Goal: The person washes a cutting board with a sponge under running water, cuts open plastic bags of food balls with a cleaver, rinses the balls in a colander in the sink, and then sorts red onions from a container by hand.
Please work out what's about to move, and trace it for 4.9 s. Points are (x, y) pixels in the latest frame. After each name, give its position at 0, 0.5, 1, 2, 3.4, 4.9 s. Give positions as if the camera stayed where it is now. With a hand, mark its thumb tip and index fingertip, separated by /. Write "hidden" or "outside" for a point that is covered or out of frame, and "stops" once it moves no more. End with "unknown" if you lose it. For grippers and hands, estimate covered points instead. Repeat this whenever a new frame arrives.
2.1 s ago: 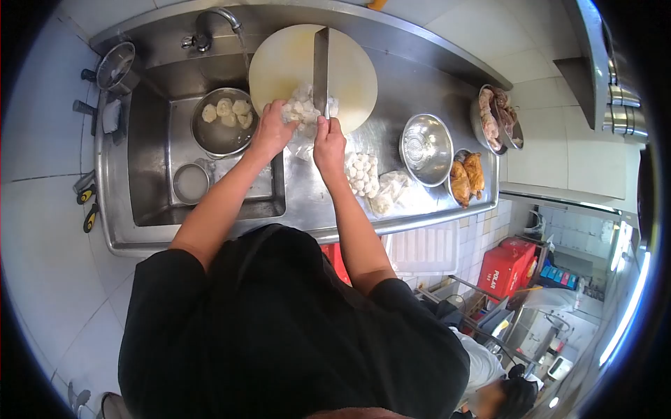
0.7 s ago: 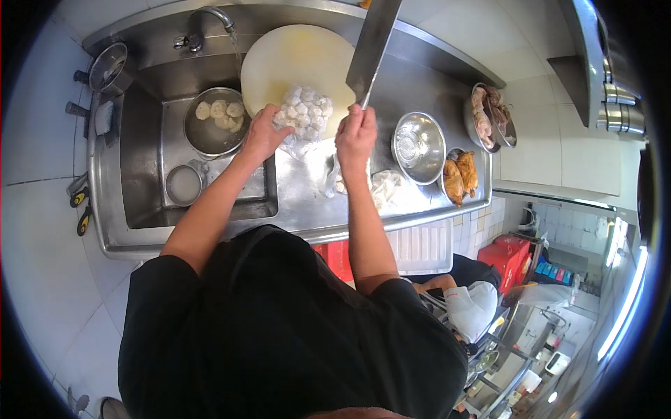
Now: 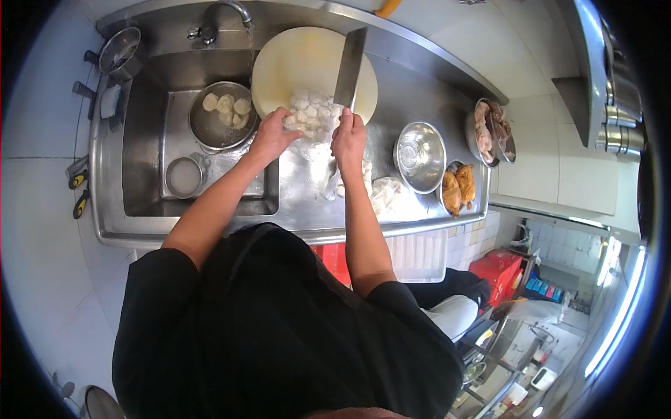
cleaver with wooden handle: (349, 73) (298, 88) (365, 85) (354, 92) (349, 96) (315, 127)
clear plastic bag of white food balls: (311, 115) (315, 111) (319, 113) (287, 115) (319, 95) (336, 92)
left hand: (300, 133)/(288, 115) (289, 130)/(279, 117) (317, 127)/(289, 112) (282, 126)/(264, 122) (311, 102)/(314, 82) (347, 67)/(344, 62)
right hand: (346, 110)/(338, 123) (313, 129)/(318, 139) (359, 116)/(366, 121) (297, 132)/(311, 112) (352, 127)/(359, 114) (324, 151)/(318, 161)

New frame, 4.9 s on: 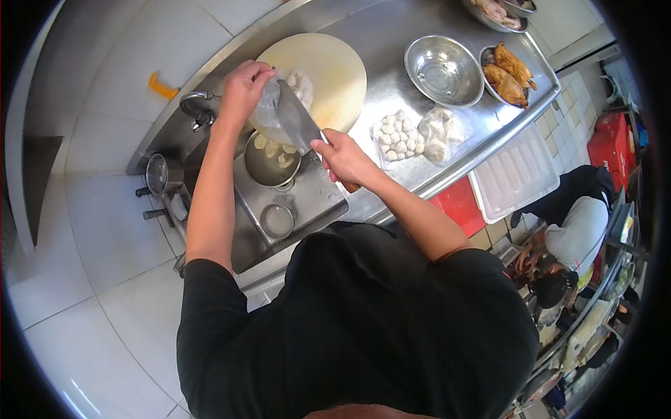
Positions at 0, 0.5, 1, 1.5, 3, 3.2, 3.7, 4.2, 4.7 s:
cleaver with wooden handle: (304, 128) (353, 70) (356, 79) stops
clear plastic bag of white food balls: (285, 94) (294, 97) (303, 112) (257, 121) (230, 155) (229, 152) (233, 157) (210, 149) (223, 148)
left hand: (272, 72)/(269, 70) (231, 85)/(235, 88) (301, 113)/(282, 102) (235, 120)/(235, 112) (214, 151)/(215, 149) (217, 153)/(214, 148) (216, 156)/(215, 151) (209, 147)/(205, 138) (221, 154)/(219, 151)
right hand: (314, 144)/(322, 154) (364, 104)/(366, 86) (303, 92)/(312, 80) (264, 105)/(271, 92) (240, 130)/(239, 130) (239, 129)/(239, 129) (247, 129)/(246, 129) (221, 141)/(223, 136) (226, 138)/(223, 133)

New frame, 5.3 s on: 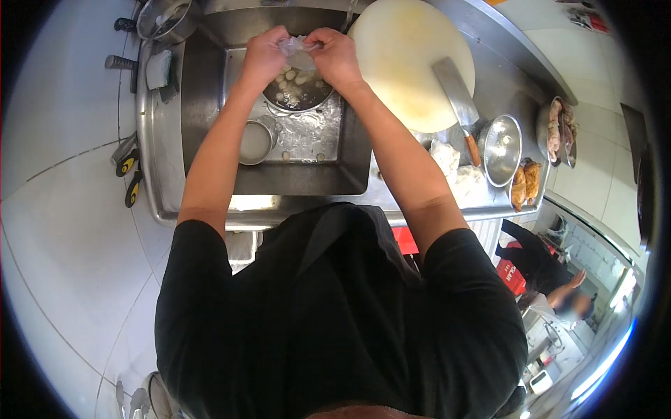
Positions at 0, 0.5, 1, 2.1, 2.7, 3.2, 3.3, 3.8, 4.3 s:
clear plastic bag of white food balls: (299, 52) (259, 68) (203, 277) hidden hidden hidden hidden hidden hidden
clear plastic bag of white food balls: (445, 159) (445, 159) (445, 159) (445, 159) (445, 159) (445, 159) (445, 159) (440, 169) (411, 165)
left hand: (287, 49)/(288, 40) (233, 73)/(226, 57) (194, 284)/(193, 273) (283, 157)/(279, 154) (328, 165)/(327, 163) (304, 106)/(297, 98) (304, 98)/(295, 88) (443, 165)/(424, 150) (396, 149)/(396, 152)
right hand: (312, 46)/(309, 39) (335, 82)/(340, 64) (383, 193)/(384, 176) (364, 167)/(374, 144) (366, 167)/(375, 145) (370, 169)/(380, 147) (371, 170)/(381, 149) (466, 137)/(474, 128) (463, 153)/(469, 143)

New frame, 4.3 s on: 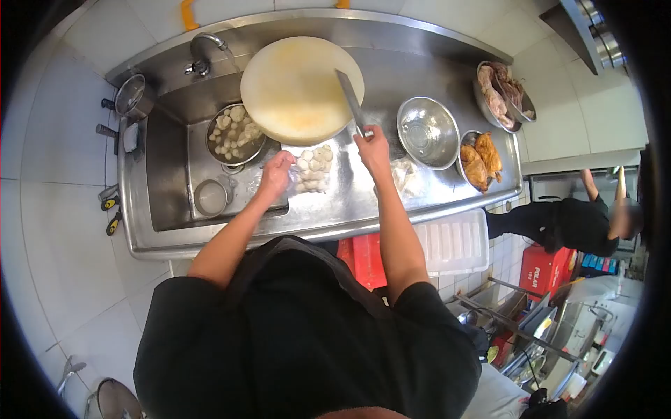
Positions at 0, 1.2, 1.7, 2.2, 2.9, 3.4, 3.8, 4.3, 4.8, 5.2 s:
cleaver with wooden handle: (352, 105) (295, 75) (296, 74) (291, 69) (304, 48) (304, 77) (302, 72) (277, 79) (282, 76) (313, 63)
clear plastic bag of white food balls: (311, 170) (286, 114) (287, 117) (286, 120) (295, 118) (289, 121) (289, 119) (283, 117) (284, 122) (296, 119)
left hand: (290, 158)/(293, 161) (284, 136)/(285, 140) (284, 141)/(284, 145) (289, 148)/(288, 148) (288, 151)/(287, 151) (288, 150)/(286, 153) (267, 132)/(271, 137) (271, 135)/(273, 143) (271, 138)/(273, 145) (270, 134)/(270, 140)
right hand: (356, 139)/(364, 129) (302, 108)/(300, 119) (302, 105)/(299, 118) (297, 96)/(300, 109) (307, 78)/(304, 92) (312, 105)/(313, 117) (311, 103)/(311, 120) (290, 103)/(293, 112) (292, 99)/(295, 111) (317, 96)/(316, 114)

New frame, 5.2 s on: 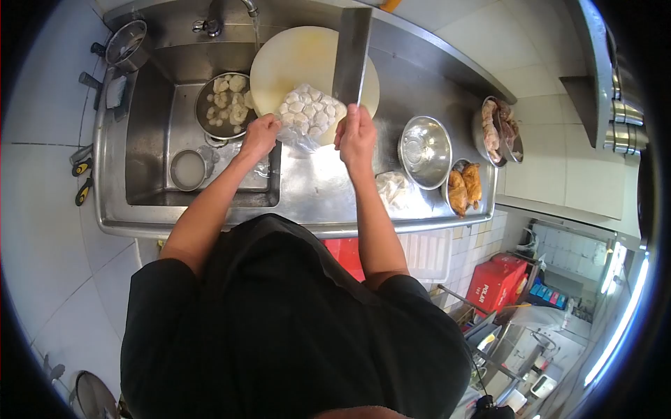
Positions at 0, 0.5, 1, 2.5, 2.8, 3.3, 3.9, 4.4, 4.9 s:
cleaver with wooden handle: (351, 65) (368, 72) (373, 88) (384, 150) (388, 158) (368, 139) (319, 146) (310, 135) (348, 148)
clear plastic bag of white food balls: (310, 113) (309, 113) (307, 116) (380, 68) (371, 94) (332, 123) (338, 124) (332, 121) (314, 120)
left hand: (279, 123)/(277, 129) (283, 129)/(283, 133) (273, 120)/(275, 126) (359, 9)/(355, 8) (341, 63)/(334, 59) (309, 119)/(303, 120) (300, 120)/(293, 125) (289, 116)/(285, 120) (286, 123)/(278, 126)
right hand: (353, 105)/(344, 122) (348, 120)/(339, 130) (366, 131)/(352, 143) (382, 180)/(367, 187) (385, 185)/(370, 192) (367, 179)/(355, 180) (328, 184)/(332, 183) (322, 172)/(330, 178) (360, 190)/(352, 201)

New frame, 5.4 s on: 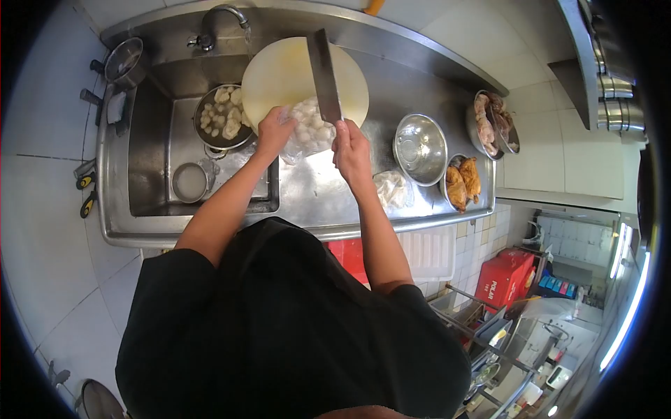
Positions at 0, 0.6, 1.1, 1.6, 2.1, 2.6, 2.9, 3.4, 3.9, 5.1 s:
cleaver with wooden handle: (326, 84) (313, 56) (342, 61) (359, 94) (346, 98) stops
clear plastic bag of white food balls: (310, 127) (307, 121) (315, 121) (313, 112) (294, 101) (295, 111) (307, 116) (255, 136) (215, 124) (214, 119)
left hand: (296, 120)/(288, 109) (283, 129)/(277, 127) (276, 123)/(275, 126) (302, 82)/(303, 84) (300, 73)/(300, 74) (282, 89)/(278, 84) (318, 92)/(315, 85) (266, 123)/(273, 117) (188, 105)/(192, 101) (212, 117)/(211, 128)
right hand: (341, 123)/(334, 129) (321, 98)/(318, 106) (351, 92)/(343, 104) (363, 126)/(370, 119) (304, 109)/(308, 116) (327, 119)/(332, 124) (332, 130)/(328, 133) (294, 120)/(245, 128) (228, 127)/(228, 122) (225, 108)/(229, 112)

